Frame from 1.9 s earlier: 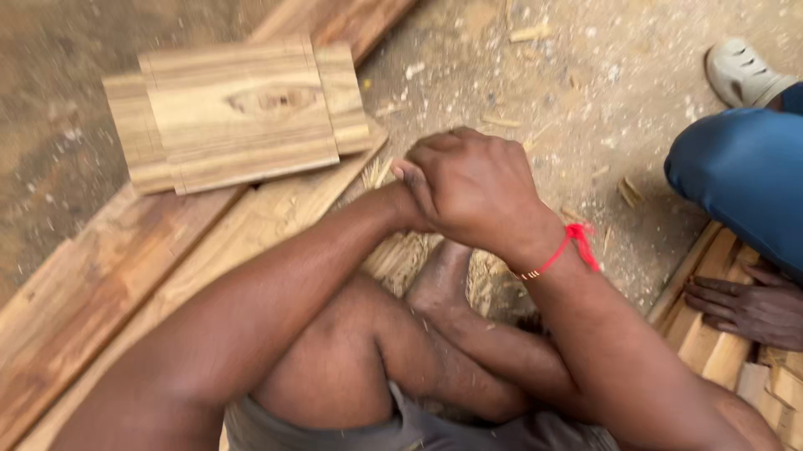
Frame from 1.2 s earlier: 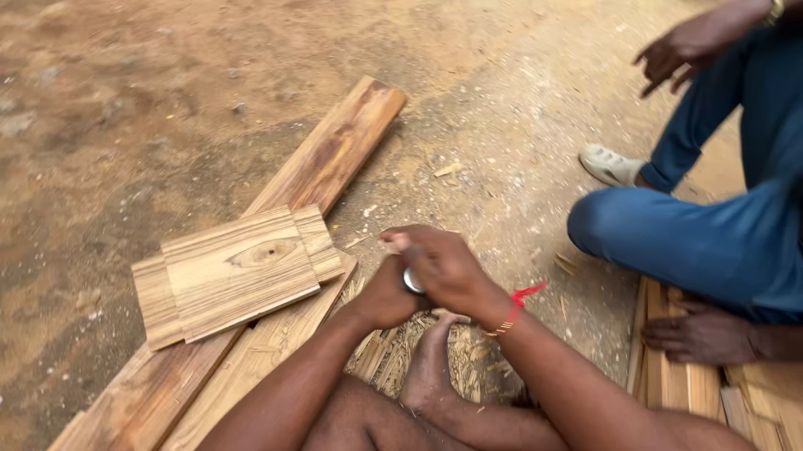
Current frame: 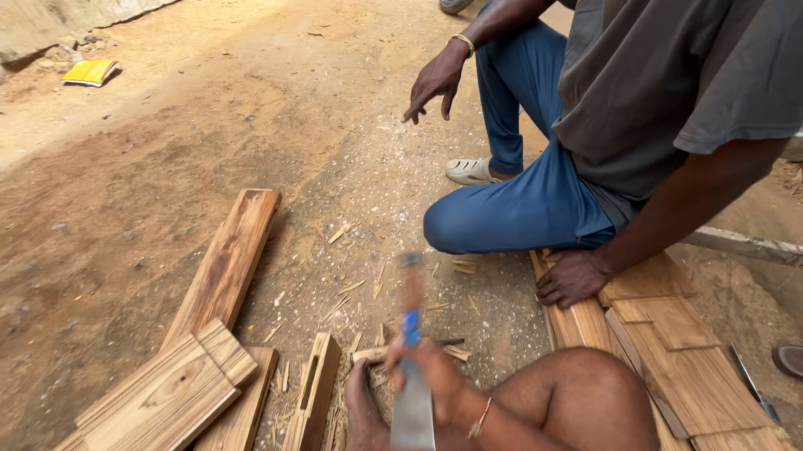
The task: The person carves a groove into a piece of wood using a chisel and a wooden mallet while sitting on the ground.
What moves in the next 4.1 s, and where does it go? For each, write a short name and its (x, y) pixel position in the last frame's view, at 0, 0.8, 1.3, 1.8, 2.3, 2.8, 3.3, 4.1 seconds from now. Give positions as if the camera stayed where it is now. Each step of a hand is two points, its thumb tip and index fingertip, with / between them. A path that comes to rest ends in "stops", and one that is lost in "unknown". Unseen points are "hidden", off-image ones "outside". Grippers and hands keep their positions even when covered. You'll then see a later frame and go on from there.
wide chisel with blue band: (412, 341) (420, 354) (414, 358) (417, 355) (409, 355) (285, 331) (288, 353) (290, 351)
left hand: (429, 410)/(376, 352) (435, 419)/(362, 359) (435, 417)/(361, 353) (413, 425)/(362, 372) (211, 439)/(213, 421) (332, 328)/(328, 325) (326, 332)/(320, 350) (328, 332)/(322, 351)
right hand: (399, 349)/(397, 367) (404, 363)/(404, 378) (399, 373)/(401, 390) (402, 371)/(406, 383) (397, 374)/(399, 392) (419, 369)/(410, 353) (431, 410)/(414, 387) (434, 412)/(417, 386)

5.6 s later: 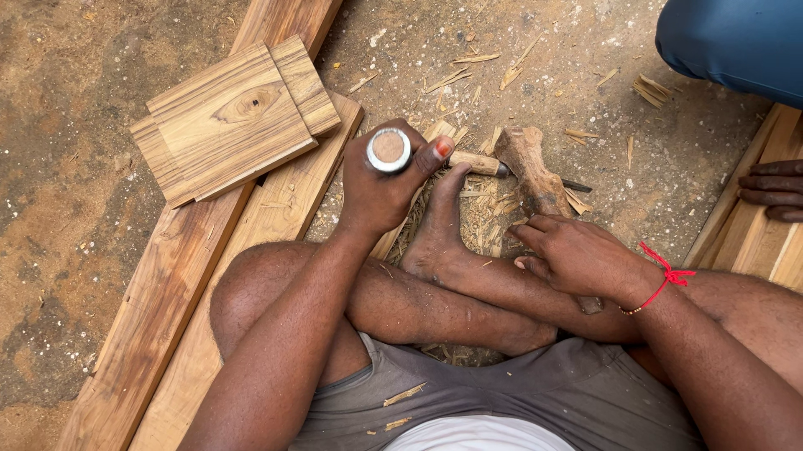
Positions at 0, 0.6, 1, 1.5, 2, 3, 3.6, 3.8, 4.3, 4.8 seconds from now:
wide chisel with blue band: (389, 152) (401, 148) (410, 148) (422, 147) (439, 148) (437, 155) (457, 145) (442, 160) (440, 151) (439, 149)
wooden mallet: (545, 203) (545, 203) (545, 203) (547, 214) (545, 172) (459, 159) (505, 150) (446, 161) (545, 100) (494, 119)
left hand: (446, 149)/(426, 166) (457, 146)/(437, 161) (464, 147)/(444, 159) (473, 150)/(448, 160) (482, 151)/(462, 154) (479, 153)/(467, 141) (490, 161)/(474, 145) (482, 158)/(466, 127) (484, 131)/(463, 134) (486, 140)/(464, 136)
right hand: (520, 267)/(511, 228) (520, 268)/(511, 231) (519, 269)/(510, 230) (535, 234)/(561, 172) (548, 224)/(591, 126) (572, 226)/(556, 128) (561, 214)/(559, 135) (571, 224)/(527, 132) (554, 214)/(631, 77) (579, 200)/(577, 92)

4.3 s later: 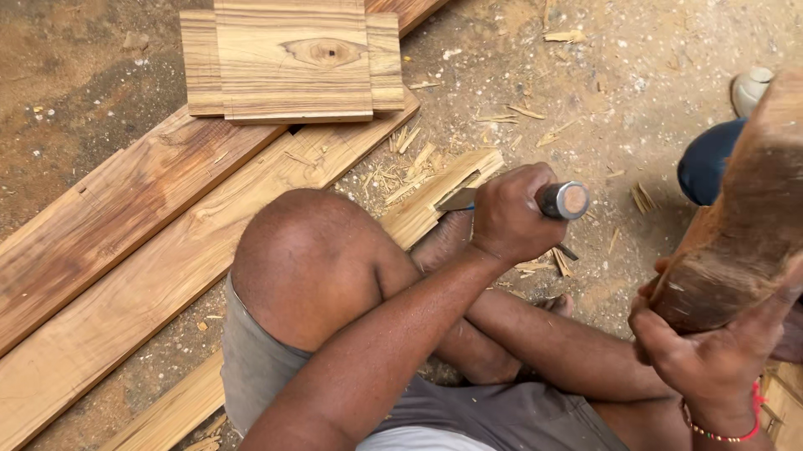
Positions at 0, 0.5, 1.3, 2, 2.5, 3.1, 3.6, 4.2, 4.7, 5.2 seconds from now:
wide chisel with blue band: (514, 200) (512, 198) (514, 218) (504, 209) (488, 209) (484, 201) (491, 200) (505, 203) (502, 207) (476, 203)
wooden mallet: (740, 219) (633, 206) (678, 223) (688, 198) (602, 207) (590, 205) (609, 191) (732, 278) (715, 255) (556, 213)
left hand: (563, 201)/(546, 196) (559, 209)/(545, 198) (579, 218)/(562, 217) (561, 214)/(541, 213) (556, 206)/(539, 195) (552, 215)/(539, 191) (552, 215)/(533, 207) (554, 205)/(539, 201) (552, 212)/(544, 198) (554, 204)/(537, 184)
right hand: (626, 296)/(754, 222) (625, 289)/(678, 209) (630, 317)/(716, 236) (637, 294)/(727, 213) (642, 294)/(682, 226) (628, 286)/(673, 205) (638, 280)/(687, 200) (644, 282)/(679, 246) (624, 285)/(672, 229) (619, 282)/(637, 201)

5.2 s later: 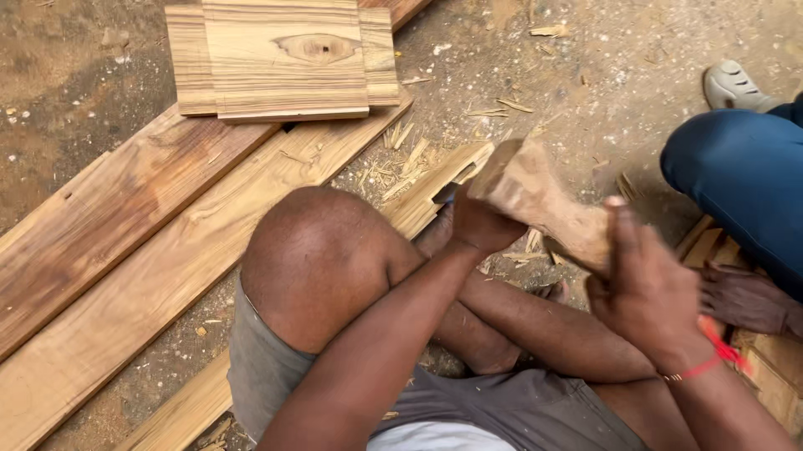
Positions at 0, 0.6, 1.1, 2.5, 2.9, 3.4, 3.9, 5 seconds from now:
wide chisel with blue band: (472, 198) (515, 190) (502, 164) (532, 165) (525, 179) (529, 184) (527, 172) (510, 188)
wooden mallet: (552, 210) (610, 211) (528, 260) (670, 227) (654, 165) (724, 163) (714, 181) (597, 191)
left hand: (548, 202)/(533, 182) (549, 191)/(532, 191) (554, 167)/(528, 180) (574, 167)/(548, 178) (569, 180)/(552, 173) (580, 187)/(566, 182) (590, 177)/(568, 173) (584, 188)/(572, 185)
right hand: (608, 277)/(632, 201) (579, 298)/(634, 220) (518, 291)/(551, 240) (613, 278)/(725, 201) (639, 267)/(710, 189) (643, 286)/(735, 200) (647, 279)/(728, 208) (641, 283)/(688, 193)

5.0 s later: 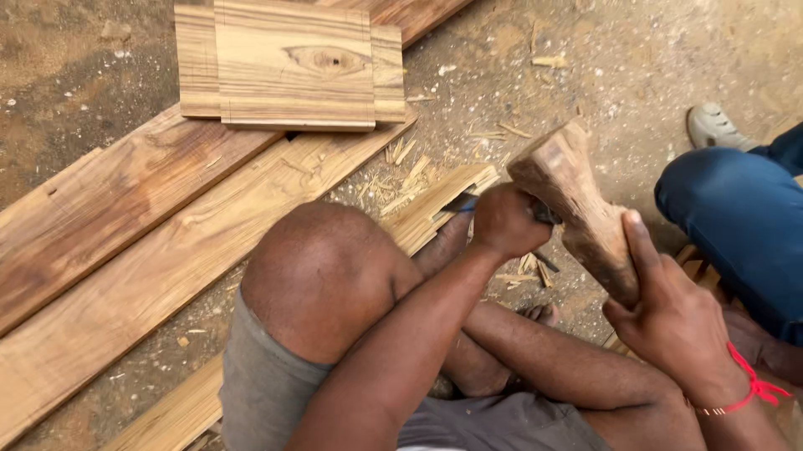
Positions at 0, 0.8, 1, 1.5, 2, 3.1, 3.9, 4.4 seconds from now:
wide chisel with blue band: (499, 207) (501, 202) (527, 197) (516, 199) (513, 200) (515, 211) (499, 217) (508, 212)
wooden mallet: (581, 210) (587, 211) (702, 192) (732, 257) (612, 209) (499, 307) stops
left hand: (567, 210)/(556, 206) (564, 206)/(555, 202) (582, 201)/(567, 196) (572, 203)/(556, 200) (562, 206)/(552, 203) (571, 214)/(554, 214) (563, 213)/(546, 202) (557, 217)/(544, 212)
right hand: (618, 298)/(660, 216) (616, 300)/(666, 217) (630, 290)/(733, 219) (630, 313)/(726, 262) (610, 303)/(679, 227) (623, 210)/(613, 192) (565, 178)/(550, 175) (514, 193)/(519, 189)

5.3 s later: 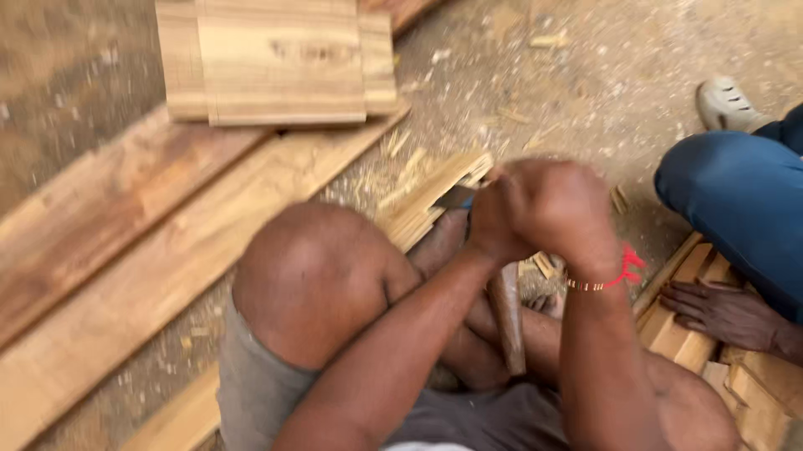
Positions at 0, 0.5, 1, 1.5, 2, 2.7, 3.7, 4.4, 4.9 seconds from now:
wide chisel with blue band: (483, 203) (479, 205) (504, 194) (480, 191) (476, 189) (499, 156) (474, 173) (500, 175) (472, 186)
narrow chisel with pale wooden handle: (482, 164) (482, 164) (482, 164) (482, 164) (482, 164) (582, 218) (538, 242) stops
left hand: (561, 211)/(544, 195) (554, 213)/(542, 200) (557, 209)/(543, 202) (551, 201)/(535, 191) (545, 199)/(532, 186) (551, 163)/(527, 170) (560, 189)/(544, 152) (559, 178)/(547, 172) (560, 190)/(548, 176)
right hand: (506, 181)/(510, 176) (521, 182)/(522, 174) (578, 165)/(567, 157) (480, 173)/(498, 181) (509, 144)/(495, 153) (604, 220)/(589, 210) (492, 142)/(494, 143) (504, 156)/(524, 159) (494, 146)/(498, 151)

